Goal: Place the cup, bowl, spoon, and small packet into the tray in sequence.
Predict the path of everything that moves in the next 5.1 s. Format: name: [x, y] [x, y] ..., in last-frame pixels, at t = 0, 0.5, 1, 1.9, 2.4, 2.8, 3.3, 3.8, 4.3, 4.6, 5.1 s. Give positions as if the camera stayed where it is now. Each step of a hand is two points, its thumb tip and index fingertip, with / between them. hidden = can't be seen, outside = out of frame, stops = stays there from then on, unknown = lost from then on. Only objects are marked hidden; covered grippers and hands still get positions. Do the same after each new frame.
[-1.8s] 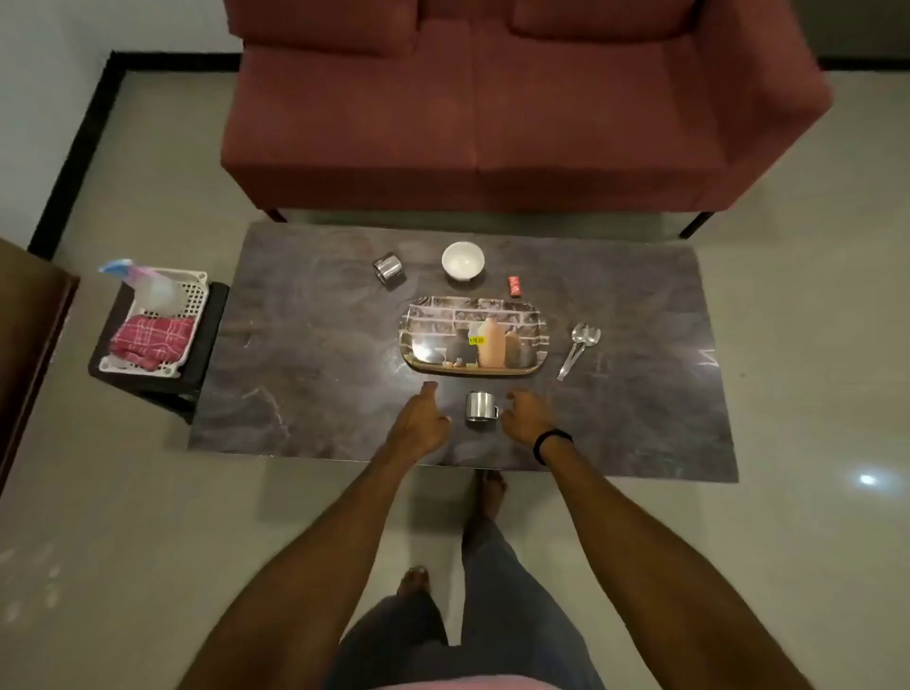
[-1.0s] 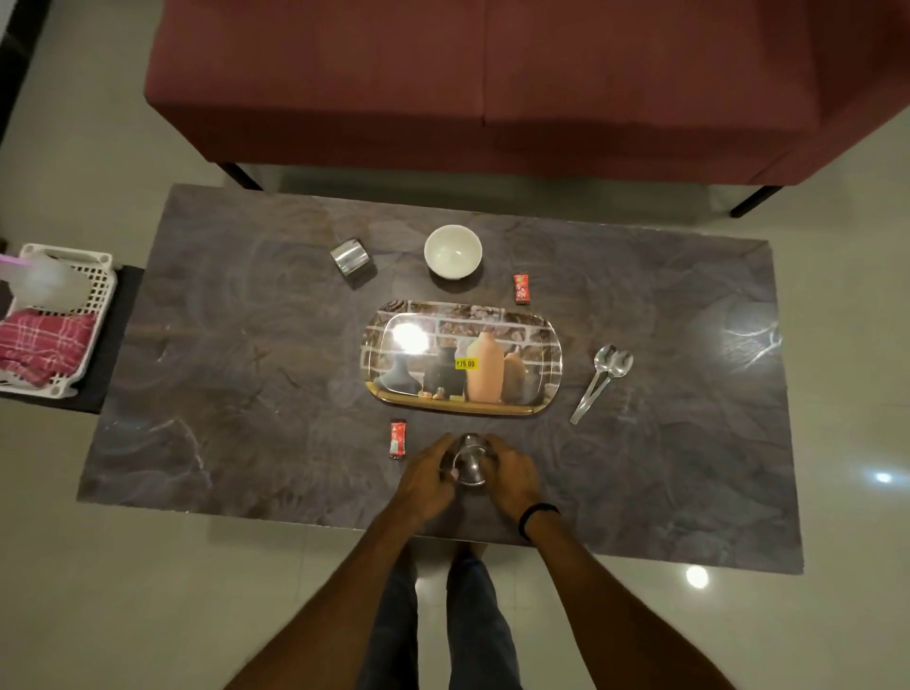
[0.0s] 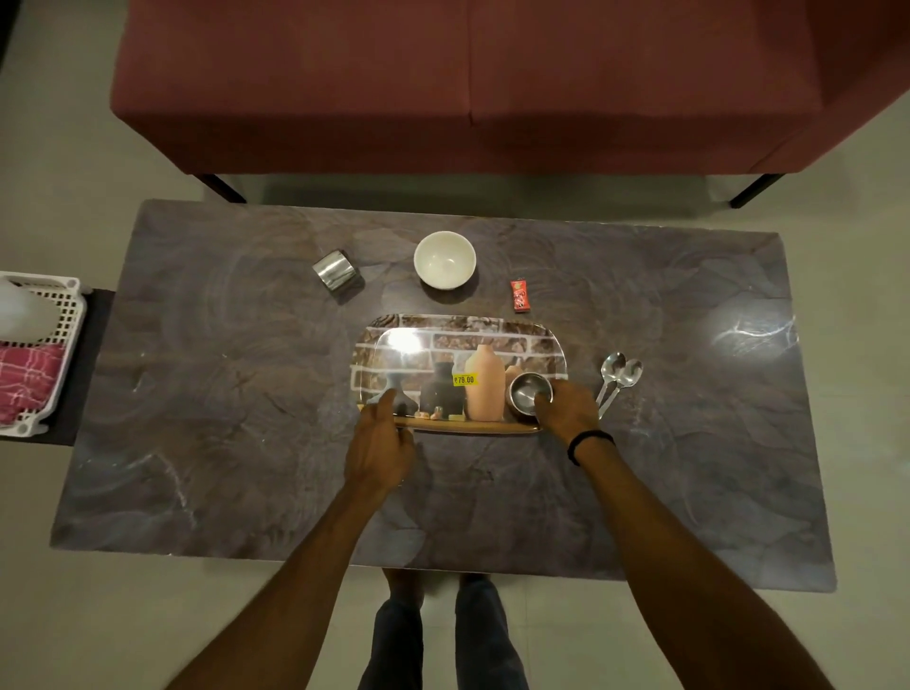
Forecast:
small steel cup: [336, 270] [336, 270] [336, 270] [336, 270] [336, 270] [327, 264] [432, 270] [522, 330] [523, 342] [531, 345] [531, 345]
white bowl: [445, 260] [435, 256] [432, 257] [374, 366] [389, 364] stops
left hand: [406, 428]/[394, 388] [366, 410]/[364, 372] [360, 403]/[358, 368] [336, 402]/[325, 369] [301, 358]/[290, 324] [293, 348]/[285, 316] [333, 332]/[320, 296] [386, 339]/[381, 297] [402, 347]/[391, 306] [408, 350]/[399, 310] [444, 366]/[441, 326]
right hand: [545, 396]/[547, 408] [413, 301]/[443, 237] [419, 287]/[430, 234] [363, 401]/[371, 338] [347, 301]/[357, 267] [323, 266]/[332, 248] [422, 242]/[427, 259] [510, 360]/[514, 321] [505, 369]/[522, 325] [552, 329]/[564, 332] [630, 364]/[639, 370]

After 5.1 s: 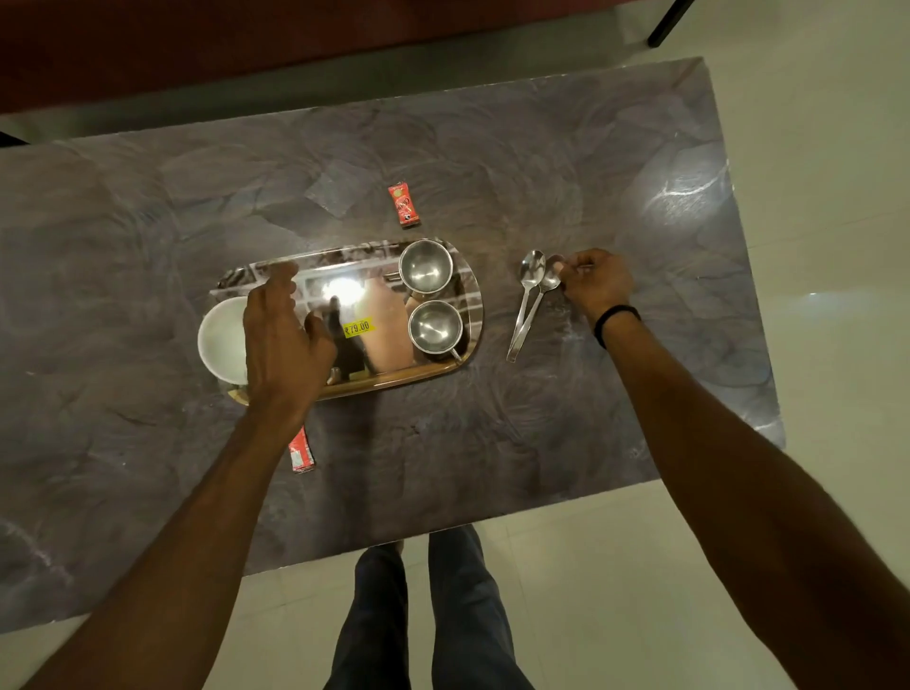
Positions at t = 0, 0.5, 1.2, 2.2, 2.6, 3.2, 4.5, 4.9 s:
steel spoon: [535, 306] [566, 329] [339, 309] [368, 310] [371, 319] stops
steel spoon: [523, 299] [523, 299] [523, 299] [523, 299] [523, 299] [520, 305] [305, 313] [310, 315]
left hand: [313, 322]/[293, 269] [303, 319]/[283, 265] [371, 359]/[366, 372] [390, 356]/[382, 353] [390, 405]/[397, 413] [406, 393]/[415, 399] [332, 367]/[325, 367] [316, 400]/[315, 404]
right hand: [551, 262]/[562, 267] [578, 286]/[586, 290] [355, 250]/[356, 250] [367, 257]/[379, 245] [533, 256]/[544, 239] [529, 246]/[527, 242] [305, 253]/[323, 252] [387, 202]/[416, 172]

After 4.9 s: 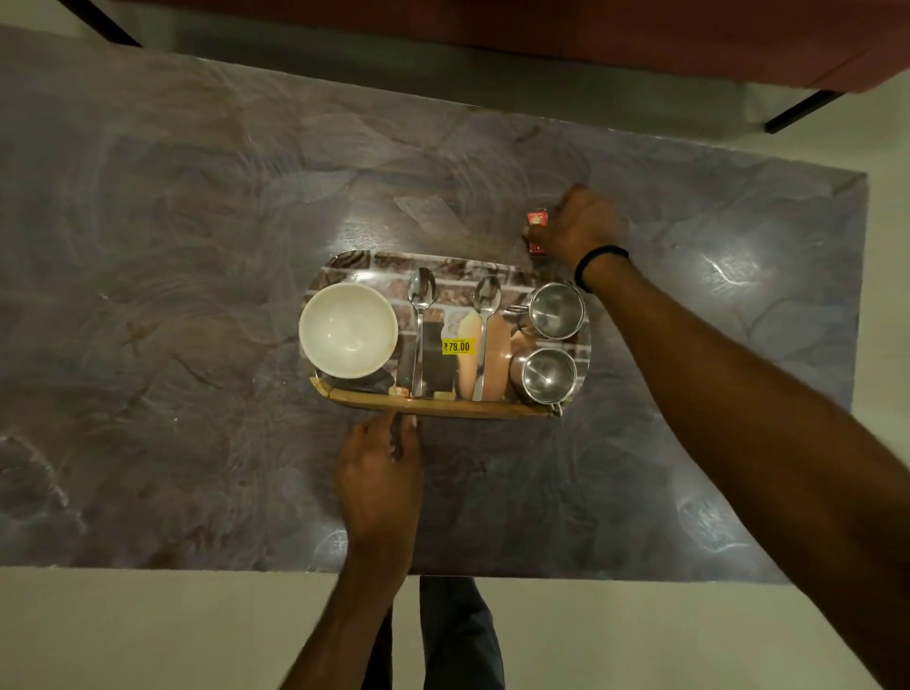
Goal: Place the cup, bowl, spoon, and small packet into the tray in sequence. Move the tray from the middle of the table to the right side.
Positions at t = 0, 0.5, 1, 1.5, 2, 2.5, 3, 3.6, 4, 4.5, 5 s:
small red packet: [537, 230] [497, 241] [446, 322] [440, 326] [464, 339] stops
small red packet: [362, 453] [362, 453] [361, 451] [370, 454] [402, 448] [465, 377] [468, 385] [467, 409] stops
left hand: [407, 418]/[399, 419] [388, 443]/[359, 433] [377, 471]/[350, 457] [375, 474]/[356, 464] [398, 469]/[381, 444] [448, 395]/[449, 365] [443, 400]/[452, 366] [443, 398]/[437, 365] [393, 411]/[368, 351] [280, 578]/[136, 448] [229, 395]/[139, 368]
right hand: [527, 229]/[563, 205] [502, 256]/[505, 238] [461, 304]/[452, 304] [467, 311]/[456, 313] [466, 295]/[452, 293] [621, 365]/[625, 349] [605, 392]/[606, 378] [567, 386]/[561, 370] [569, 409]/[572, 379] [532, 523]/[597, 419] [472, 446]/[586, 369]

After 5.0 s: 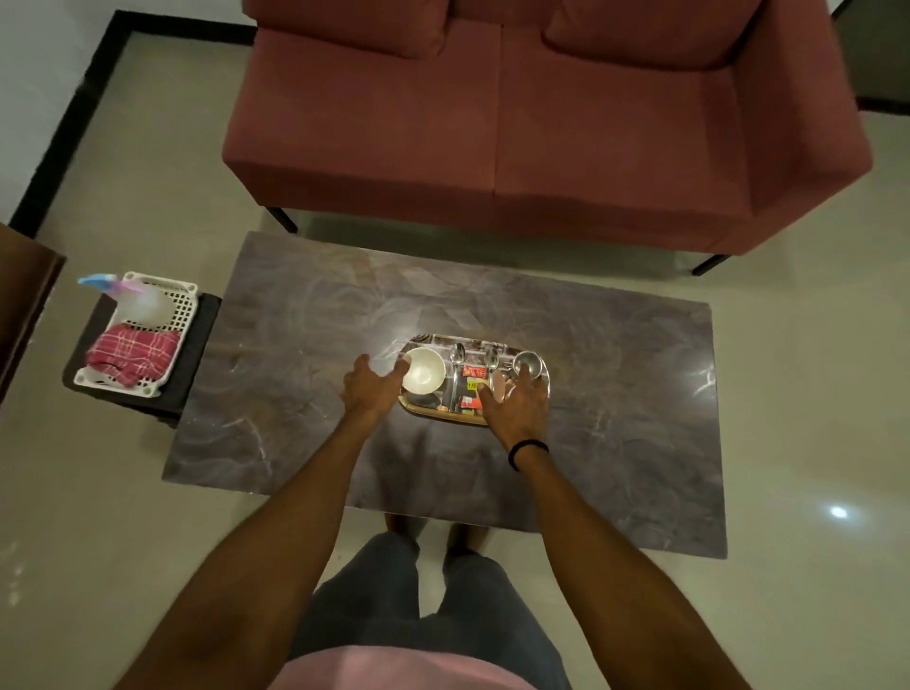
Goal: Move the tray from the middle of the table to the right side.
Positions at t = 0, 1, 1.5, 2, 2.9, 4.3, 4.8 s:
printed serving tray: [472, 380] [471, 379] [491, 398] [598, 476] [683, 506] [612, 532] hidden
left hand: [409, 359]/[367, 359] [418, 327]/[412, 352] [434, 344]/[424, 368] [526, 419]/[518, 444] [610, 449]/[591, 466] [219, 458]/[169, 434] [59, 414]/[25, 407]
right hand: [478, 387]/[522, 370] [544, 351]/[540, 371] [570, 366]/[557, 387] [698, 450]/[662, 472] [763, 496]/[732, 502] [308, 419]/[341, 378] [143, 387]/[165, 371]

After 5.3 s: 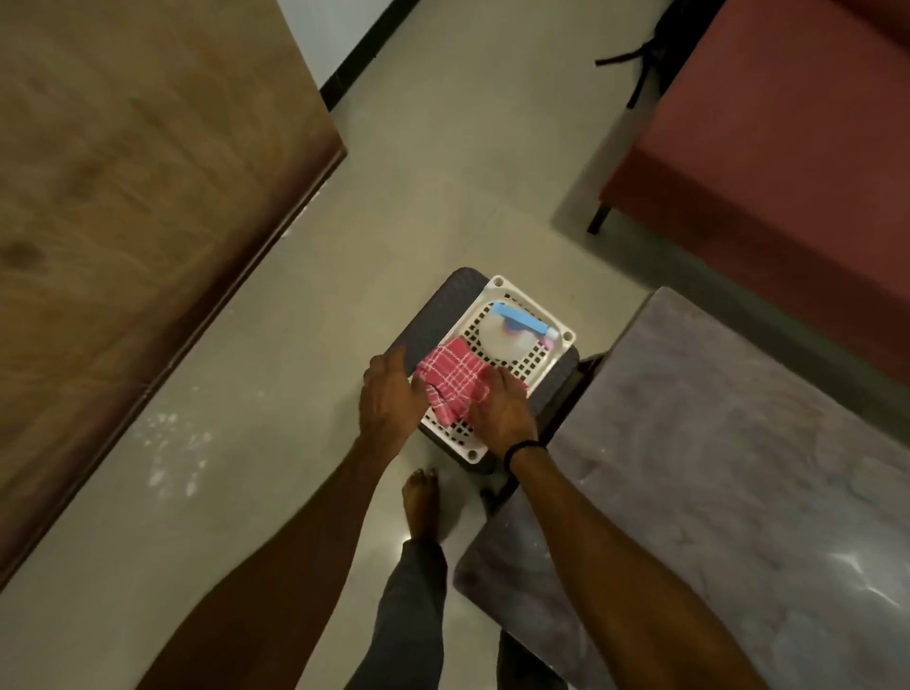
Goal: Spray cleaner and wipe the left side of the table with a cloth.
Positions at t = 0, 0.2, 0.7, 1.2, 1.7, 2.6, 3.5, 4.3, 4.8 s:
red checked cloth: [456, 377] [447, 377] [501, 414] [564, 457] [573, 475] [702, 494] [766, 396] [695, 317] [709, 345]
spray bottle with blue nozzle: [512, 330] [512, 330] [509, 331] [508, 344] [507, 338] [576, 475] [580, 500] [559, 461] [568, 457]
left hand: [420, 381]/[399, 348] [411, 370]/[402, 335] [499, 349]/[501, 294] [525, 342]/[523, 319] [536, 317]/[530, 286] [645, 423]/[620, 447] [636, 457]/[630, 473] [613, 417]/[597, 429] [626, 418]/[609, 423]
right hand: [470, 402]/[486, 374] [449, 390]/[477, 366] [491, 406]/[501, 403] [557, 449]/[566, 445] [567, 465]/[578, 462] [700, 490]/[711, 487] [748, 418]/[789, 407] [660, 325]/[688, 302] [675, 346]/[705, 331]

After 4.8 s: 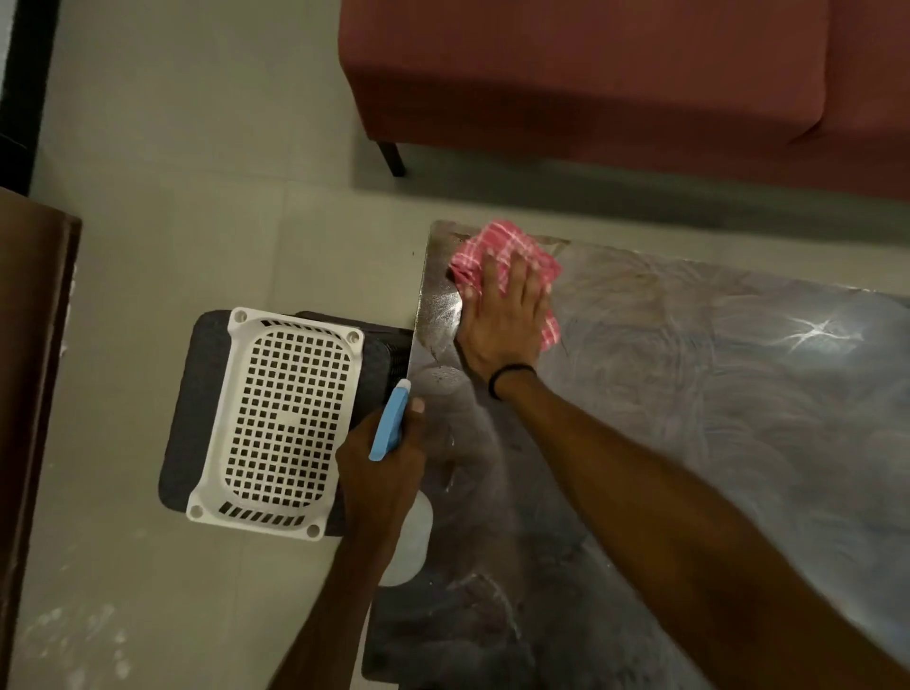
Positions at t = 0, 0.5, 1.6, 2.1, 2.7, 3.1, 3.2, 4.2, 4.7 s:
red checked cloth: [505, 269] [466, 334] [454, 422] [420, 549] [390, 563] [416, 592] [408, 621] [518, 665] [489, 561]
spray bottle with blue nozzle: [397, 491] [403, 520] [383, 649] [332, 677] outside outside outside outside outside
left hand: [432, 415]/[409, 438] [424, 434]/[416, 462] [393, 553]/[381, 572] [357, 620]/[347, 646] [325, 672]/outside [331, 686]/outside outside outside outside
right hand: [471, 288]/[497, 253] [437, 364]/[453, 322] [427, 453]/[441, 410] [389, 596]/[401, 539] [373, 603]/[386, 547] [383, 637]/[408, 584] [367, 670]/[387, 613] outside/[505, 653] [453, 592]/[484, 543]

